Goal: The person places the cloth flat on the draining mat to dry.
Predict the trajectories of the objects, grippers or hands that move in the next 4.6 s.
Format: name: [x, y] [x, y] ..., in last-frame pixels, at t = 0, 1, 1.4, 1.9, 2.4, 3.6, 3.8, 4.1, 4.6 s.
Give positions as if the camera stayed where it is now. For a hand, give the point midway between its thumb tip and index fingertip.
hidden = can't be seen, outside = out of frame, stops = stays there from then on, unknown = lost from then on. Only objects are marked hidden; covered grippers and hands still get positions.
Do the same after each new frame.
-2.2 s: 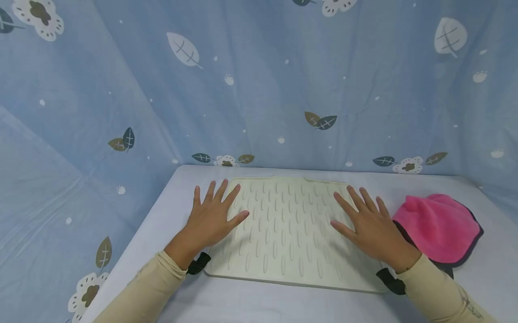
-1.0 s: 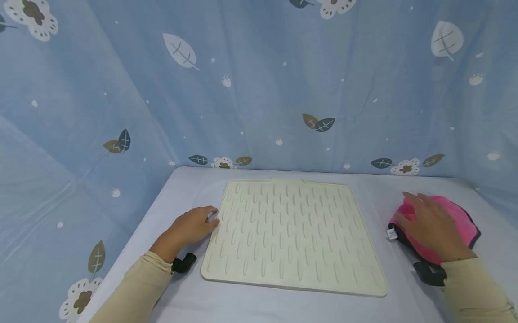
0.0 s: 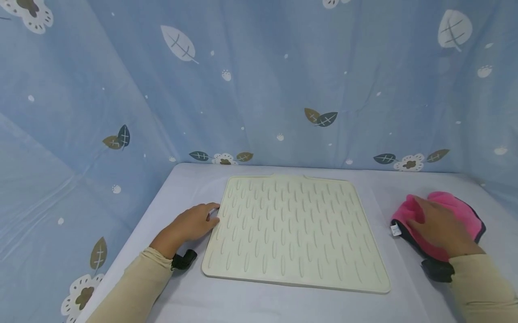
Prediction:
pink cloth with black trim: [439, 223] [435, 224] [433, 225] [420, 224] [410, 223] [385, 218] [382, 217] [377, 216] [363, 212]

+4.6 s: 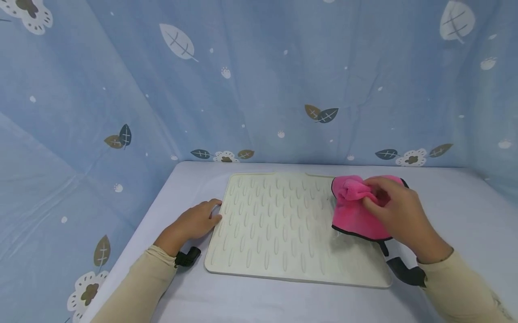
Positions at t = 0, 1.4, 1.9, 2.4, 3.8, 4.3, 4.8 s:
pink cloth with black trim: [363, 208] [300, 203] [293, 205] stops
right hand: [365, 195] [301, 191] [291, 202] [288, 211] [315, 231] [315, 235] [320, 239]

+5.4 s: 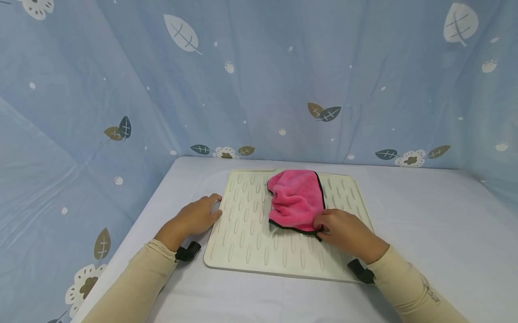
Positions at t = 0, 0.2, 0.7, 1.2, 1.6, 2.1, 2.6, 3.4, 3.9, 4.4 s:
left hand: [218, 206] [217, 205] [273, 223] [275, 224] [277, 225] [271, 220] [264, 212] [259, 209] [251, 189] [253, 195]
right hand: [318, 236] [320, 233] [324, 219] [314, 224] [301, 236] [318, 215] [320, 212] [329, 206] [335, 201] [336, 197]

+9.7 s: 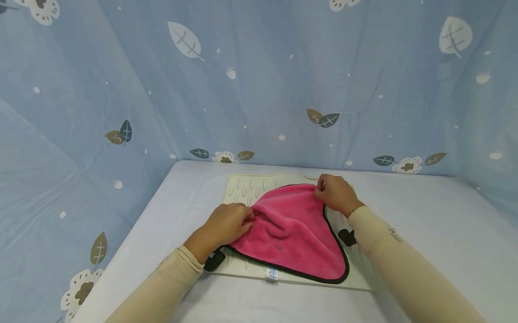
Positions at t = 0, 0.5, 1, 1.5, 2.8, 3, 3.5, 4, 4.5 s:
left hand: [251, 225] [246, 224] [240, 231] [247, 226] [274, 221] [277, 220] [276, 216] [266, 201] [259, 205]
right hand: [319, 192] [328, 183] [343, 192] [340, 201] [326, 205] [325, 207] [323, 205] [324, 203] [325, 208]

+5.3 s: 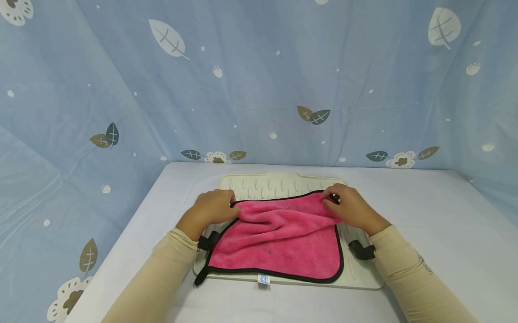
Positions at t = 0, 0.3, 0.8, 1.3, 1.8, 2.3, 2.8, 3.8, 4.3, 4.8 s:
pink cloth with black trim: [279, 236] [279, 233] [280, 229] [280, 225] stops
left hand: [230, 210] [231, 203] [233, 189] [231, 180] [229, 173] [228, 171] [235, 180] [243, 188] [254, 229] [258, 260]
right hand: [323, 203] [325, 199] [326, 193] [326, 188] [326, 187] [325, 186] [322, 188] [316, 198] [304, 228] [297, 258]

